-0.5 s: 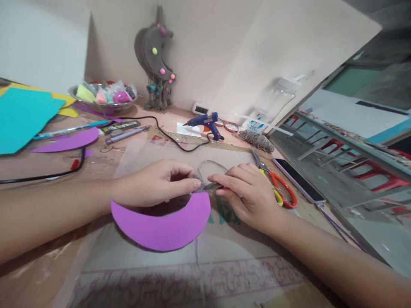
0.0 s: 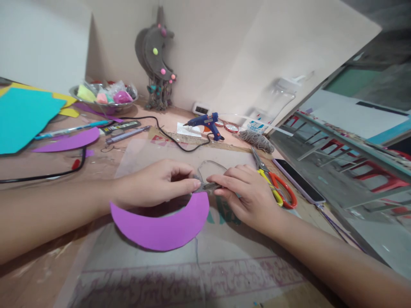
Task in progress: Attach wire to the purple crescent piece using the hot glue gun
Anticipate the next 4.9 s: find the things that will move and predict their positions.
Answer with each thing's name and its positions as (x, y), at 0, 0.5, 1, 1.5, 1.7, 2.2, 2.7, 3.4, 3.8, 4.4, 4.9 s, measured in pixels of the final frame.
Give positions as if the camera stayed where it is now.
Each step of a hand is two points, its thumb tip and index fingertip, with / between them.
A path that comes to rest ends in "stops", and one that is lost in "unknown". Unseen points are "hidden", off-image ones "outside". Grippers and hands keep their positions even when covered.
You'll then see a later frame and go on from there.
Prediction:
small metal thread snips: (211, 186) (211, 186) (210, 187) (209, 188) (211, 187) (209, 188) (209, 189) (210, 188) (209, 188) (209, 189) (226, 182)

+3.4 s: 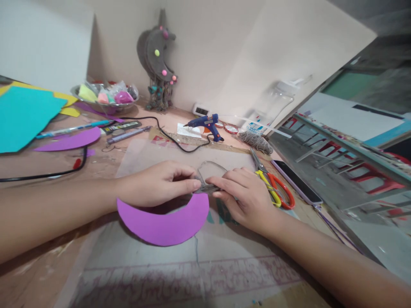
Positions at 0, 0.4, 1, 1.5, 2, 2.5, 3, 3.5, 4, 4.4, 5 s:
purple paper crescent: (166, 229) (165, 230) (165, 230) (169, 228) (180, 234) (178, 235) (180, 229) (176, 231) (174, 232) (175, 233) (180, 229)
small metal thread snips: (210, 188) (209, 189) (209, 189) (226, 183) (223, 187) (222, 188) (223, 183) (214, 185) (213, 187) (213, 186) (221, 175)
right hand: (215, 192)/(208, 182) (214, 192)/(207, 183) (213, 192)/(206, 184) (216, 189)/(211, 176) (204, 189)/(207, 198) (205, 191)/(208, 196) (214, 186)/(208, 187) (218, 189)/(211, 180) (216, 192)/(209, 182) (216, 190)/(210, 182) (222, 179)/(211, 176)

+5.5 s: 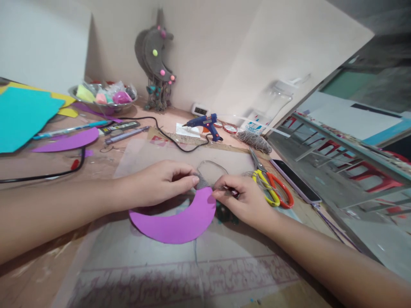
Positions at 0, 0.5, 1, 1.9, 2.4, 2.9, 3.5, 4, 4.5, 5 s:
purple paper crescent: (181, 227) (180, 230) (182, 232) (175, 235) (173, 236) (172, 236) (175, 236) (174, 237) (175, 238) (181, 227)
small metal thread snips: (226, 190) (228, 193) (228, 189) (211, 187) (210, 190) (211, 190) (212, 189) (209, 191) (207, 191) (228, 190)
right hand: (211, 192)/(215, 199) (207, 192)/(213, 203) (208, 189)/(215, 201) (210, 193)/(210, 185) (209, 195)/(210, 186) (208, 195)/(210, 188) (211, 195)/(211, 187) (207, 196)/(209, 190) (207, 196)/(209, 192) (211, 195)/(216, 190)

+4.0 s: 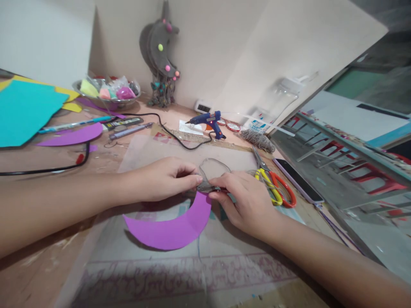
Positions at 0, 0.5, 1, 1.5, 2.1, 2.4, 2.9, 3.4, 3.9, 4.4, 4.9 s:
purple paper crescent: (178, 233) (179, 233) (185, 223) (184, 217) (195, 205) (230, 175) (223, 176) (214, 196) (229, 203) (236, 203) (233, 208)
small metal thread snips: (213, 188) (210, 188) (232, 188) (232, 189) (239, 192) (231, 210) (210, 215) (225, 193) (223, 185) (222, 178) (217, 180)
strand of gray twine: (211, 159) (211, 159) (211, 159) (212, 159) (215, 159) hidden hidden hidden (228, 166) hidden hidden
left hand: (203, 180)/(192, 193) (202, 180)/(191, 193) (204, 175)/(191, 187) (203, 182)/(189, 190) (205, 168)/(199, 171) (204, 162)/(195, 172) (205, 174)/(190, 185) (204, 183)/(191, 190) (206, 179)/(189, 187) (204, 178)/(190, 187) (204, 177)/(193, 187)
right hand: (211, 193)/(212, 188) (210, 193)/(212, 189) (214, 193)/(219, 188) (212, 187)/(214, 197) (225, 185)/(231, 190) (232, 186)/(238, 193) (210, 201)/(210, 199) (214, 189)/(207, 187) (257, 151)/(244, 145) (221, 184)/(214, 177) (221, 187)/(212, 178)

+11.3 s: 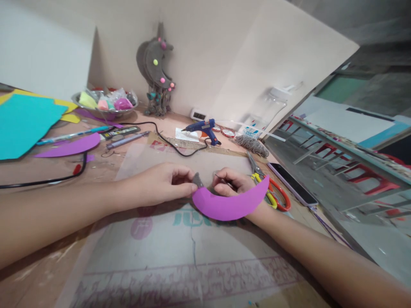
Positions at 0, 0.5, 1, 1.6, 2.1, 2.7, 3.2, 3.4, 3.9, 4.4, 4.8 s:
purple paper crescent: (229, 208) (229, 220) (230, 220) (227, 225) (228, 232) (226, 241) (227, 219) (222, 224) (222, 227) (218, 199) (210, 192)
small metal thread snips: (229, 184) (219, 188) (221, 185) (220, 189) (217, 184) (211, 188) (218, 183) (222, 182) (220, 187) (266, 162) (261, 208)
left hand: (198, 189)/(187, 194) (199, 191)/(188, 201) (198, 193)/(191, 200) (199, 192)/(195, 197) (197, 184)/(196, 188) (197, 185)/(196, 189) (200, 186)/(195, 190) (200, 188)/(194, 193) (197, 191)/(194, 198) (191, 177)/(187, 185) (189, 173)/(185, 182)
right hand: (213, 184)/(216, 186) (203, 191)/(205, 195) (208, 189)/(212, 194) (205, 193)/(207, 196) (215, 190)/(207, 180) (211, 194)/(203, 185) (213, 187)/(209, 181) (208, 188)/(209, 186) (205, 192)/(206, 197) (247, 158)/(242, 162) (235, 192)/(226, 187)

